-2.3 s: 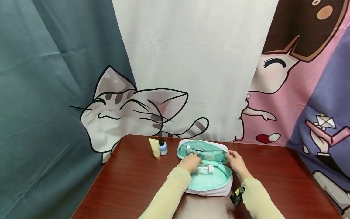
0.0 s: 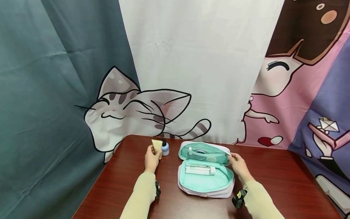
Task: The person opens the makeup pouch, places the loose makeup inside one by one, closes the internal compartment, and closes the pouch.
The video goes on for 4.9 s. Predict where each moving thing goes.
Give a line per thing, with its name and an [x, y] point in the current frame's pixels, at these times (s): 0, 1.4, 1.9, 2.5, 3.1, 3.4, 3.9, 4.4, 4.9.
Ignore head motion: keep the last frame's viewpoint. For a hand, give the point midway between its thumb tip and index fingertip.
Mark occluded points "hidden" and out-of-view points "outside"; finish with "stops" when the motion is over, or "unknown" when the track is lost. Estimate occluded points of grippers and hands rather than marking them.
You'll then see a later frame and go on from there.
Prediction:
pale yellow cosmetic tube: [157, 148] [194, 156] [203, 170] [206, 177] stops
blue bottle with black cap: [165, 148] [165, 148] [165, 148] [165, 148] [165, 148] [165, 148] [166, 149] [166, 154] [170, 158]
left hand: [157, 149] [194, 156] [201, 171] [205, 178] [199, 164] [170, 138] [165, 145] [165, 150] [169, 154]

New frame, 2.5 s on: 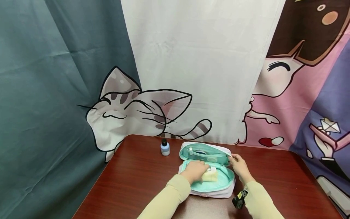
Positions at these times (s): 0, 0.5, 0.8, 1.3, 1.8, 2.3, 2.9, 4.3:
blue bottle with black cap: [165, 148] [165, 148] [166, 148] [167, 149] [166, 154] [171, 158] [182, 162] [206, 186]
left hand: [205, 178] [200, 164] [171, 138] [166, 145] [166, 150] [170, 154] [185, 156] [210, 192]

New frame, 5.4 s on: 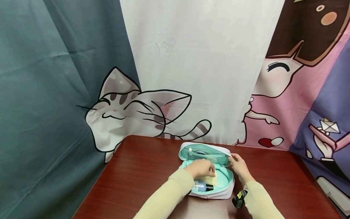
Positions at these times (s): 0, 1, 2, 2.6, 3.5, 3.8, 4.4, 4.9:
left hand: [215, 177] [227, 160] [215, 159] [207, 157] [189, 155] [189, 155] [187, 153] [181, 153]

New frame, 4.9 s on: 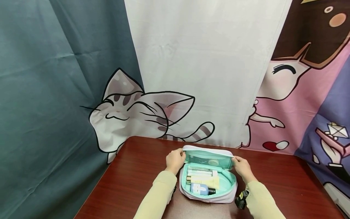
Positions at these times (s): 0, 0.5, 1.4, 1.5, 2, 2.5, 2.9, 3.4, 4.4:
white and mint makeup pouch: [208, 175] [209, 174] [208, 175] [208, 175] [208, 177] [209, 177] [209, 179] [208, 183] [207, 182]
left hand: [183, 156] [180, 154] [182, 153] [183, 153] [181, 152] [181, 153] [181, 160] [179, 177] [185, 164]
right hand: [233, 159] [233, 159] [232, 163] [232, 163] [233, 164] [235, 165] [238, 173] [237, 182] [213, 175]

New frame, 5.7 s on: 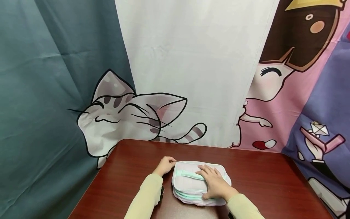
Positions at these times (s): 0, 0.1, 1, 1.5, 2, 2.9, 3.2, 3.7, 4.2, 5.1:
white and mint makeup pouch: [201, 183] [201, 182] [200, 175] stops
left hand: [176, 164] [176, 163] [170, 166] [168, 177] [177, 190] [195, 198] [201, 199] [204, 202] [192, 182] [202, 183]
right hand: [199, 187] [199, 185] [197, 176] [198, 176] [197, 176] [197, 172] stops

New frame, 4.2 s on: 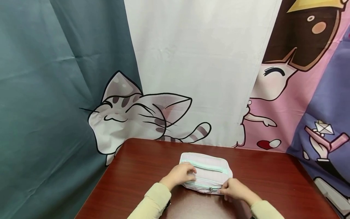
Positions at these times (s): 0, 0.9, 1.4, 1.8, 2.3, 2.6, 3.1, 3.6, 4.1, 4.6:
left hand: [196, 179] [207, 181] [209, 182] [208, 183] [208, 183] [208, 183] [207, 184] stops

